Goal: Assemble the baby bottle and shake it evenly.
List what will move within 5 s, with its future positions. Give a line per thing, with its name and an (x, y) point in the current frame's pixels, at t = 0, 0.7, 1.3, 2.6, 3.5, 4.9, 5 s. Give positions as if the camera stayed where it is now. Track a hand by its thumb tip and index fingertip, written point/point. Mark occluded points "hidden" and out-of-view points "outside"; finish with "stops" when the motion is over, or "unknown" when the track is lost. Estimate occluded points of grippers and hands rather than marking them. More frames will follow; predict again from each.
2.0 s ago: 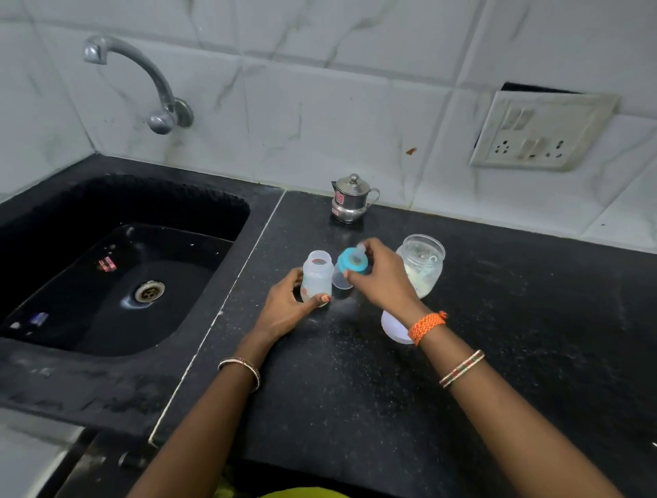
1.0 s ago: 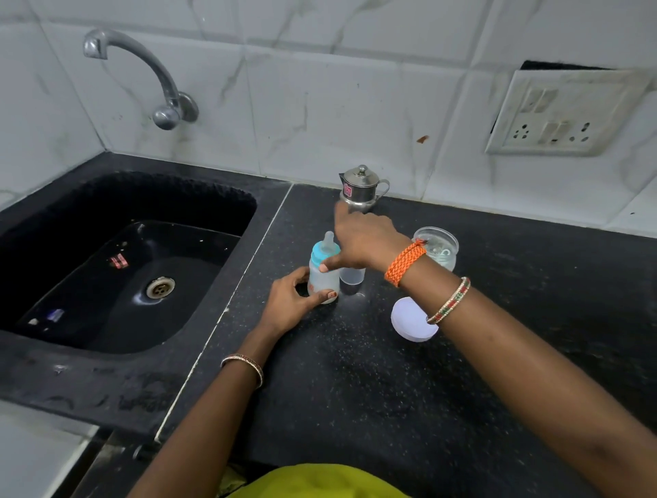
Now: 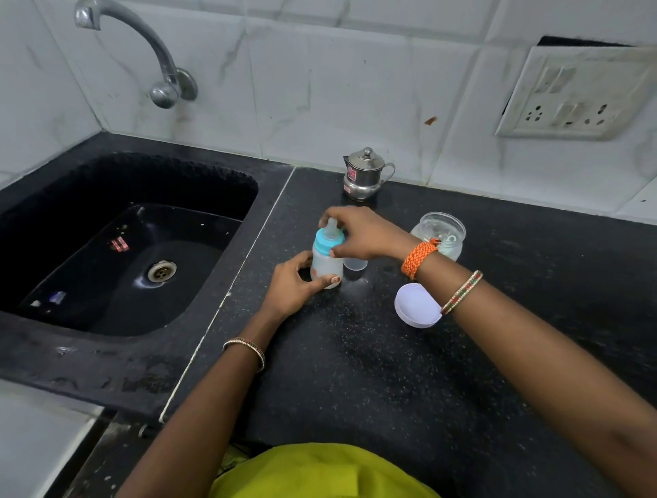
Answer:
translucent baby bottle: (327, 267) (386, 225) (322, 258) (299, 270) (431, 115) (381, 201) (419, 169)
blue bottle ring with nipple: (328, 239) (405, 154) (330, 226) (300, 241) (494, 107) (406, 156) (469, 147)
clear bottle cap: (355, 267) hidden hidden (301, 224) (524, 107) (421, 132) (494, 140)
left hand: (335, 278)/(325, 255) (379, 220)/(434, 235) (347, 266)/(326, 237) (310, 267)/(294, 241) (331, 164)/(341, 189) (335, 169)/(360, 198) (341, 174)/(369, 196)
right hand: (330, 256)/(323, 225) (361, 211)/(337, 190) (300, 227)/(315, 237) (286, 242)/(296, 211) (441, 103)/(505, 85) (376, 183)/(445, 129) (404, 154)/(488, 135)

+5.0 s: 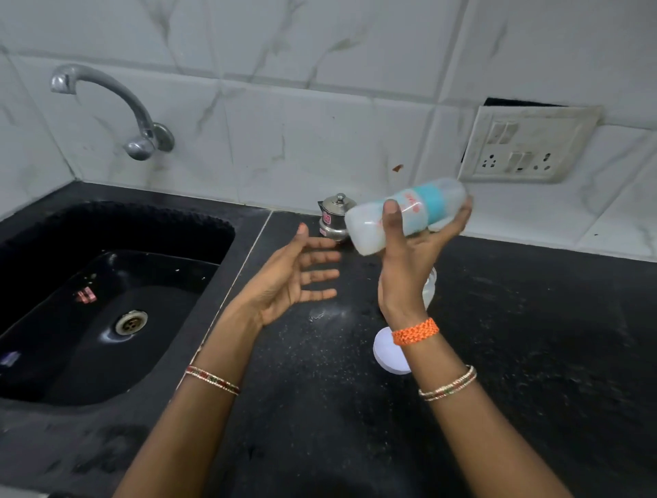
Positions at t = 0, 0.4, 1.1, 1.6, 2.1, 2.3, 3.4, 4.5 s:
translucent baby bottle: (384, 222) (347, 234) (408, 207) (374, 232) (397, 225) (428, 199) (361, 220) (408, 170)
blue bottle ring with nipple: (428, 202) (379, 200) (461, 204) (407, 192) (441, 196) (483, 201) (394, 165) (462, 167)
clear bottle cap: (450, 196) (394, 183) (483, 204) (424, 174) (458, 187) (506, 202) (404, 147) (483, 169)
left hand: (311, 226)/(340, 245) (330, 238)/(331, 230) (302, 225)/(319, 234) (310, 230)/(322, 234) (304, 235)/(313, 245) (305, 228)/(324, 241) (318, 233)/(326, 225) (325, 238)/(335, 228)
right hand: (368, 211)/(445, 190) (350, 225)/(409, 175) (408, 202)/(473, 191) (378, 226)/(443, 165) (419, 211)/(468, 186) (437, 197)/(495, 195) (402, 194)/(407, 146) (432, 163)/(466, 155)

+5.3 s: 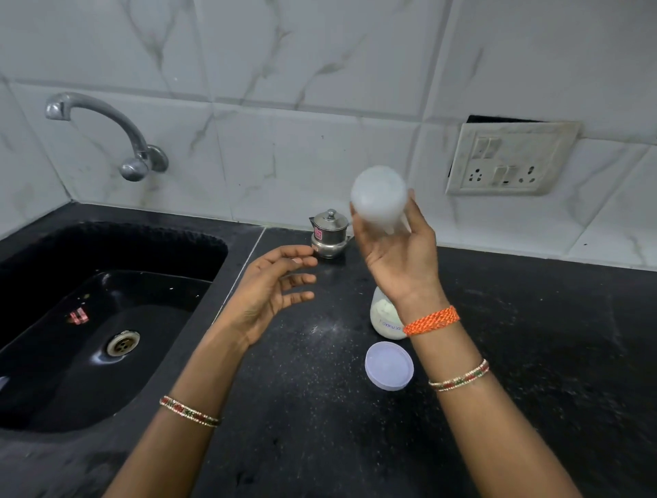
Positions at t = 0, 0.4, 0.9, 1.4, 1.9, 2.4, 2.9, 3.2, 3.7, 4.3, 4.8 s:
translucent baby bottle: (379, 197) (417, 184) (375, 259) (340, 269) (415, 303) (375, 232) (349, 229) (306, 259) (306, 277) (287, 278) (350, 223)
blue bottle ring with nipple: hidden hidden (377, 208) (337, 223) (365, 314) (380, 259) (394, 205) (332, 220) (325, 243) (311, 222) (396, 209)
clear bottle cap: hidden hidden (378, 191) (337, 201) (350, 318) (383, 258) (414, 200) (348, 204) (336, 224) (318, 197) (415, 207)
left hand: (303, 260)/(315, 251) (295, 264)/(303, 252) (296, 264)/(304, 254) (300, 269)/(306, 259) (289, 280)/(297, 270) (287, 278)/(292, 267) (291, 272)/(297, 263) (288, 273)/(300, 270) (295, 269)/(303, 259) (264, 256)/(288, 256) (259, 259)/(283, 252)
right hand: (396, 188)/(366, 192) (433, 185)/(410, 179) (398, 226)/(371, 199) (338, 258)/(341, 183) (381, 311)/(340, 312) (396, 212)/(383, 215) (370, 213)/(412, 189) (323, 230)/(362, 184) (297, 270)/(347, 203) (282, 267)/(303, 215) (359, 214)/(353, 204)

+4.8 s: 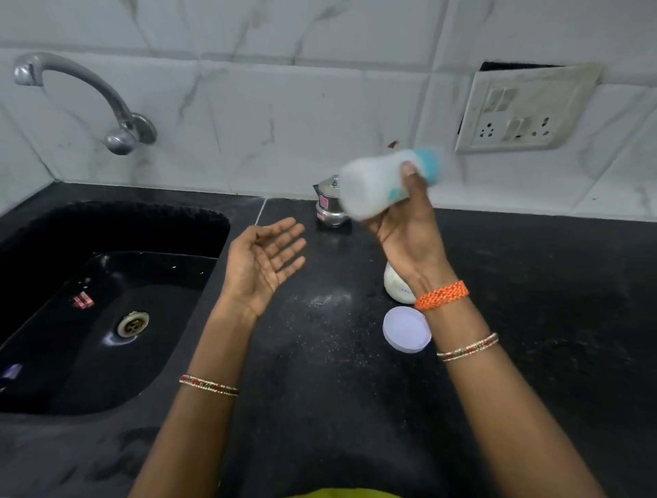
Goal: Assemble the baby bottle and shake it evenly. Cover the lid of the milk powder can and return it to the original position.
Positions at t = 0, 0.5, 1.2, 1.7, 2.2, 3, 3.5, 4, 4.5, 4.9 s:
translucent baby bottle: (376, 185) (390, 177) (341, 229) (317, 260) (314, 282) (319, 282) stops
blue bottle ring with nipple: (426, 166) (449, 178) (342, 204) (344, 229) (315, 258) stops
clear bottle cap: (448, 162) (485, 179) (342, 185) (354, 217) (315, 242) stops
glass milk powder jar: (398, 284) (398, 284) (398, 284) (398, 284) (398, 284) (398, 284) (454, 264) (448, 272) (437, 276) (435, 279)
round lavender jar lid: (407, 329) (407, 329) (407, 329) (407, 329) (407, 329) (420, 320) (433, 238) (423, 252) stops
left hand: (272, 230)/(297, 222) (270, 232)/(293, 226) (277, 231)/(298, 225) (265, 256)/(278, 246) (281, 279)/(294, 276) (350, 315)/(362, 311) (437, 278)/(395, 240) (433, 276)/(403, 246) (433, 277)/(397, 249) (438, 272)/(399, 252)
right hand: (388, 173)/(373, 165) (391, 176)/(437, 157) (319, 225)/(346, 183) (319, 246)/(332, 230) (302, 283)/(317, 251) (399, 335)/(427, 305) (419, 262)/(419, 190) (390, 246)/(415, 231) (411, 267)/(388, 248) (407, 269)/(396, 245)

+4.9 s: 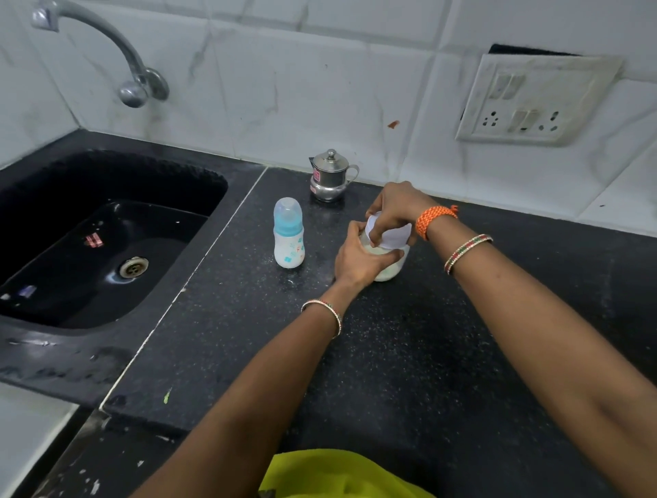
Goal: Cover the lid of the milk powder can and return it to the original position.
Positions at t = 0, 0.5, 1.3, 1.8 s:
glass milk powder jar: (384, 254) (393, 186) (380, 190) (380, 190)
round lavender jar lid: (388, 231) (395, 155) (385, 169) (385, 169)
left hand: (403, 253)/(371, 230) (368, 183)/(368, 179) (274, 170)/(285, 162) (267, 257)/(259, 224)
right hand: (371, 246)/(368, 222) (374, 159)/(395, 150) (395, 150)/(399, 153) (278, 256)/(294, 233)

